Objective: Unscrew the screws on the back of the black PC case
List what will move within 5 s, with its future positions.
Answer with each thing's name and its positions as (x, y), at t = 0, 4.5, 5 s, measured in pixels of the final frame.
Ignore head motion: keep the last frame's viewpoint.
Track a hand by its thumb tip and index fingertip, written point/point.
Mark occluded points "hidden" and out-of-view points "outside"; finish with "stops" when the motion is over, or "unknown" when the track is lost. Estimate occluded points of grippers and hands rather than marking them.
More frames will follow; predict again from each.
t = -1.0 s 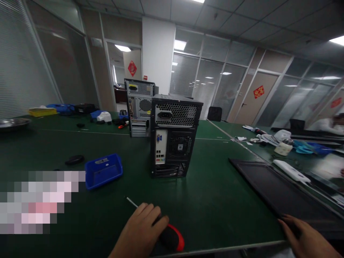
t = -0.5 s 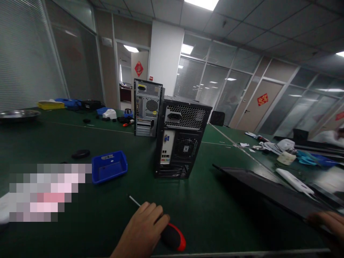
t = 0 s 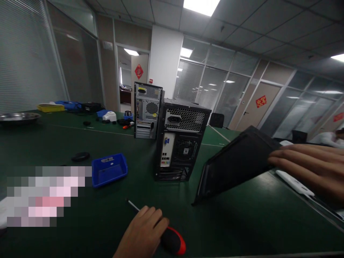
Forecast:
red and black screwdriver: (167, 237) hidden (181, 215)
left hand: (158, 233)/(167, 225) (148, 172)/(146, 176) (158, 181)/(164, 179)

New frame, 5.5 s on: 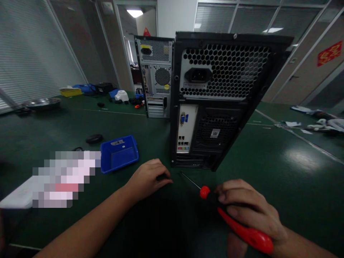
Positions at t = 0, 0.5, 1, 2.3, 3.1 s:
red and black screwdriver: (214, 201) (212, 180) (208, 180) (208, 186) (207, 185)
left hand: (170, 182)/(168, 178) (163, 170)/(170, 157) (165, 175)/(171, 157) (165, 177)/(172, 167) (165, 175)/(172, 165)
right hand: (229, 237)/(228, 209) (230, 200)/(228, 176) (224, 202)/(223, 177) (228, 218)/(224, 185) (219, 200)/(220, 182)

